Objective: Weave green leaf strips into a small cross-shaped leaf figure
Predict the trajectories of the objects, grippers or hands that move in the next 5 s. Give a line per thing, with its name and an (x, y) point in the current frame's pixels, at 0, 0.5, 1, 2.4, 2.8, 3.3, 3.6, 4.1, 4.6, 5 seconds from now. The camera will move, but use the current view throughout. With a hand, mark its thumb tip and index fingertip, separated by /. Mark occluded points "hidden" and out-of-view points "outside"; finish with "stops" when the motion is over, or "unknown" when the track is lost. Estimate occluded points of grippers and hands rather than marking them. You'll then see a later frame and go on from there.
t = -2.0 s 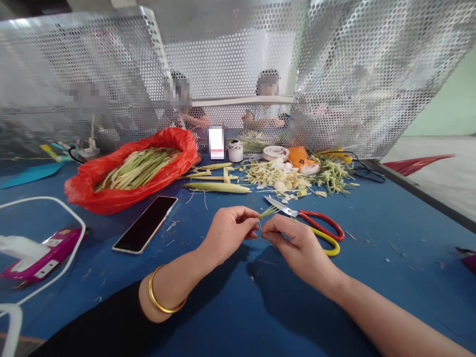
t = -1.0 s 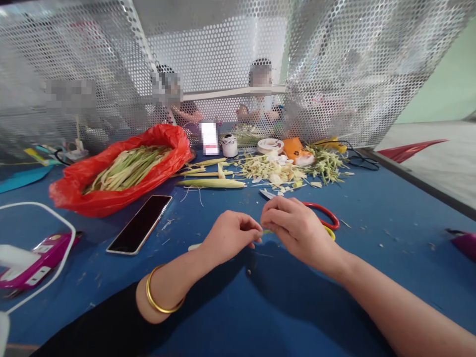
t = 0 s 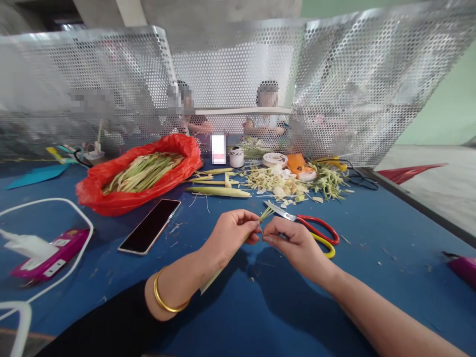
bundle of green leaf strips: (238, 243) (239, 256) (243, 272) (240, 298) (242, 292) (245, 280) (244, 281) (243, 271) (241, 268) (240, 266)
thin white tying thread: (261, 230) hidden hidden hidden (256, 252) (254, 238) (251, 234) (251, 242) hidden hidden
left hand: (260, 220)/(260, 221) (262, 222)/(263, 221) (269, 229)/(271, 230) (250, 262)/(253, 258) (251, 263)/(250, 261) (251, 233)/(248, 237) (250, 233)/(248, 231) (250, 231)/(249, 234) (250, 237)/(251, 241) (248, 239)/(249, 243)
right hand: (264, 236)/(268, 244) (271, 217)/(263, 219) (269, 223)/(273, 232) (254, 238)/(256, 241) (265, 249)/(265, 252) (263, 242)/(256, 239) (262, 242)/(248, 242) (262, 245)/(253, 244) (251, 238)/(253, 242) (244, 220)/(251, 232)

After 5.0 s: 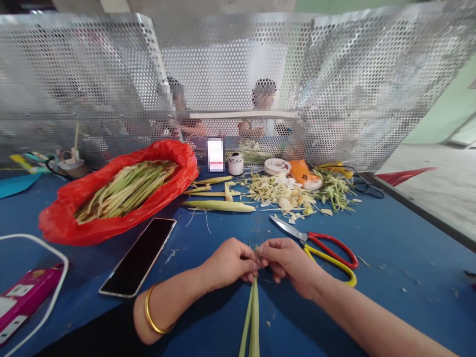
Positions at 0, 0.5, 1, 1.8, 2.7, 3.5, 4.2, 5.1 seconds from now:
bundle of green leaf strips: (253, 305) (253, 311) (254, 315) (254, 316) (253, 318) (255, 317) (255, 317) (248, 321)
thin white tying thread: hidden hidden (259, 251) (259, 264) (256, 253) (259, 252) (256, 255) (257, 257)
left hand: (260, 269)/(261, 273) (264, 268)/(264, 272) (266, 262)/(264, 271) (263, 261)/(259, 260) (252, 251)/(254, 258) (253, 250)/(257, 256) (249, 246)/(249, 250) (254, 253)/(253, 258)
right hand: (255, 247)/(263, 261) (264, 239)/(260, 238) (260, 251)/(264, 257) (263, 256)/(264, 260) (264, 251)/(257, 250) (269, 252)/(267, 255) (264, 260)/(264, 265) (276, 269)/(265, 271)

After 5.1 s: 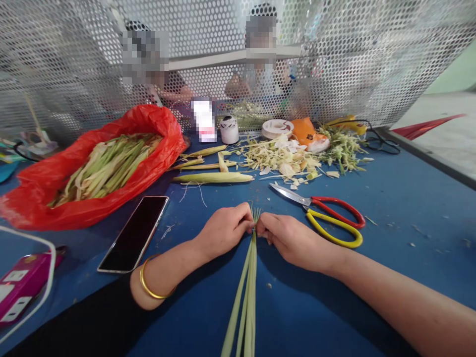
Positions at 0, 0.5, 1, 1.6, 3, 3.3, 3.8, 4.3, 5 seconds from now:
right hand: (275, 236)/(263, 239) (273, 235)/(264, 241) (264, 232)/(254, 234) (265, 244)/(256, 240) (268, 241)/(258, 233) (266, 238)/(258, 233) (267, 239)/(260, 235) (267, 240)/(257, 232) (265, 238)/(258, 237)

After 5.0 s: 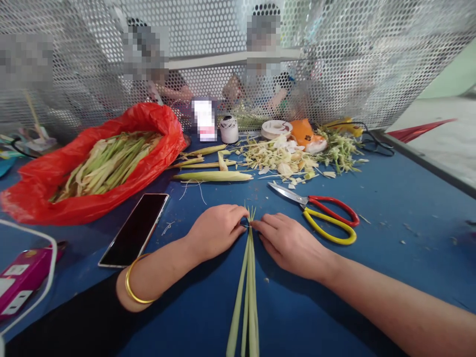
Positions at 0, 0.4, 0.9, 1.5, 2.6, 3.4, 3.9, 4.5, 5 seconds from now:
bundle of green leaf strips: (247, 286) (250, 281) (250, 281) (250, 283) (248, 284) (250, 283) (248, 276) (249, 275) (255, 272)
left hand: (244, 226)/(246, 223) (242, 225)/(238, 229) (247, 217)/(238, 225) (253, 216)/(246, 224) (255, 226)/(254, 227) (256, 226)/(251, 225) (255, 223)/(251, 220) (242, 216)/(248, 215) (251, 218)/(254, 222)
right hand: (263, 234)/(256, 234) (265, 224)/(266, 231) (275, 223)/(268, 231) (273, 222)/(269, 231) (261, 222)/(256, 224) (259, 222)/(258, 228) (261, 222)/(255, 216) (260, 226)/(248, 221) (259, 221)/(251, 222)

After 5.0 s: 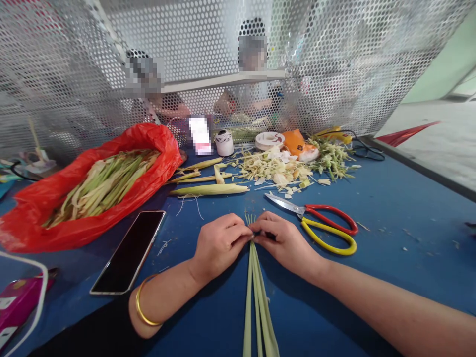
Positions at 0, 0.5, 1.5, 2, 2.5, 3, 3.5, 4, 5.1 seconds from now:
bundle of green leaf strips: (256, 292) (255, 285) (248, 274) (249, 282) (251, 290) (248, 304) (240, 301) (242, 315) (252, 283)
red and yellow handled scissors: (313, 219) (313, 219) (313, 219) (313, 219) (313, 219) (305, 217) (321, 235) (258, 236) (242, 228)
thin white tying thread: (252, 237) (251, 235) (248, 235) (247, 235) (251, 227) (242, 225) (230, 221) hidden hidden
left hand: (248, 232)/(252, 237) (244, 227)/(243, 233) (246, 220)/(239, 229) (250, 232)/(248, 233) (254, 245)/(256, 244) (242, 232)/(238, 235) (235, 224)/(227, 230) (231, 219)/(225, 228) (226, 226)/(228, 234)
right hand: (257, 235)/(249, 236) (263, 234)/(265, 246) (249, 243)/(256, 256) (248, 233)/(260, 244) (254, 214)/(256, 222) (332, 229)/(311, 212) (321, 251)/(306, 232) (235, 241)/(245, 229) (225, 232)/(234, 208)

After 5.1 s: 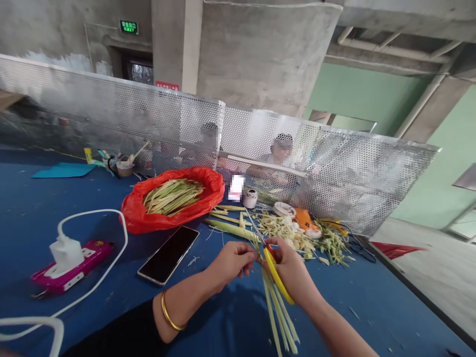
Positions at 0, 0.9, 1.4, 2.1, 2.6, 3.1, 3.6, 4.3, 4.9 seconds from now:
bundle of green leaf strips: (274, 299) (275, 290) (274, 290) (276, 293) (278, 293) (274, 299) (300, 279) (292, 303) (301, 305)
red and yellow handled scissors: (271, 260) (312, 308) (305, 303) (307, 301) (309, 303) (315, 293) (371, 324) stops
left hand: (262, 254)/(257, 262) (262, 252)/(260, 261) (260, 255)/(261, 262) (264, 261)/(268, 265) (267, 264)/(267, 270) (260, 256)/(264, 266) (289, 228)/(288, 234) (296, 245)/(289, 252) (296, 248)/(290, 259)
right hand: (257, 260)/(263, 246) (305, 304)/(293, 306) (292, 303)/(284, 301) (290, 308)/(278, 297) (295, 313)/(284, 297) (315, 295)/(311, 281) (291, 247)/(286, 255) (279, 271)/(278, 282) (290, 270)/(291, 287)

